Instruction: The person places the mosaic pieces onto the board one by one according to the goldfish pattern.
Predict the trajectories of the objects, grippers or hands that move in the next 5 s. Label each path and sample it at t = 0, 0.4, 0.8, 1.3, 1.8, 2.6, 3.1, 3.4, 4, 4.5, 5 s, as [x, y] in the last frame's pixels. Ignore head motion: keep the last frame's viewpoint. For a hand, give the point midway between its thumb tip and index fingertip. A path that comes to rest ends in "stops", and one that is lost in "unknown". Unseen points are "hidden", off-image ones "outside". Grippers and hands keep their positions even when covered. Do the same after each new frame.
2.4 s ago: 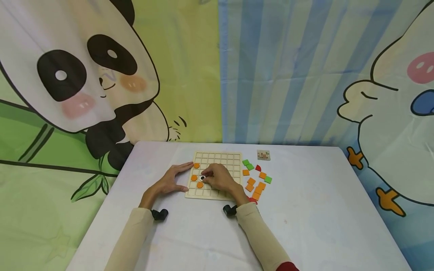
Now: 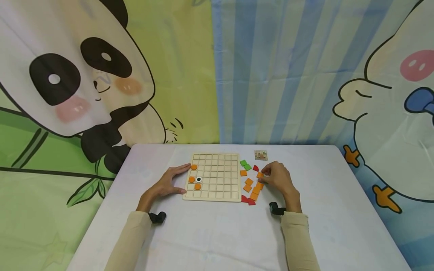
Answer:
orange square mosaic piece: [260, 175] [260, 175] [260, 176] [258, 173] [255, 172] [240, 175] [228, 176] [223, 176] [212, 174] [207, 173] [202, 173]
right hand: [259, 176] [259, 178] [259, 177] [257, 175] [254, 174] [239, 178] [227, 177] [221, 177] [210, 175] [205, 173] [200, 172]

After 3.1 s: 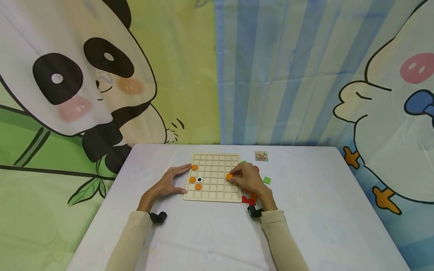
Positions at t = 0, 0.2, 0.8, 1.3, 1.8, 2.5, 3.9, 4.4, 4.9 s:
orange square mosaic piece: [229, 176] [224, 176] [213, 174] [208, 174] [202, 173] stops
right hand: [228, 178] [222, 177] [211, 175] [206, 173] [201, 173] [200, 173] [214, 169] [237, 164] [253, 169]

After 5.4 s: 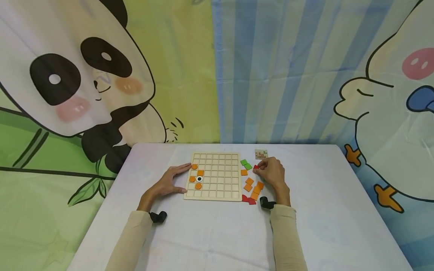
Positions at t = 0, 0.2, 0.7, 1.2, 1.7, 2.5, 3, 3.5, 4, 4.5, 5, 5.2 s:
red fan-shaped mosaic piece: [256, 167] [256, 167] [255, 166] [244, 164] [224, 165] [206, 164] [202, 166] stops
right hand: [255, 169] [255, 169] [254, 168] [242, 167] [223, 168] [203, 166] [200, 165] stops

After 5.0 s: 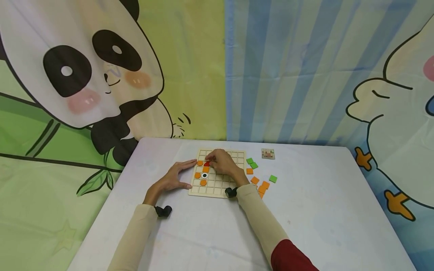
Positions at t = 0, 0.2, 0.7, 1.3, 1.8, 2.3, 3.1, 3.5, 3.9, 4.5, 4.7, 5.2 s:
red fan-shaped mosaic piece: [207, 164] [207, 164] [207, 164] [207, 164] [207, 164] [207, 163] [238, 157] [276, 167] [279, 173] stops
right hand: [205, 161] [205, 162] [205, 163] [205, 163] [205, 162] [205, 164] [238, 157] [276, 166] [280, 171] [278, 168] [267, 162] [210, 169]

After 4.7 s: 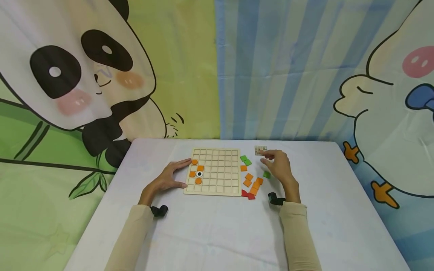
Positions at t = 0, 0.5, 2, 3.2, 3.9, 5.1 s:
round white eye piece with black dot: [199, 174] [199, 174] [206, 180] [206, 181] [205, 180] [206, 174]
right hand: [260, 158] [204, 167] [203, 179] [206, 176] [202, 179] [202, 174]

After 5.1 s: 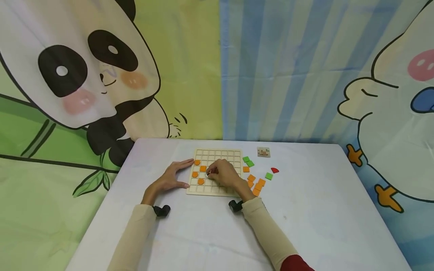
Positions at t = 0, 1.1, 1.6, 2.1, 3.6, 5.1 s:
red fan-shaped mosaic piece: [275, 170] [275, 170] [275, 170] [275, 170] [274, 169] [208, 182]
right hand: [204, 174] [200, 169] [207, 165] [206, 168] [274, 170] [207, 183]

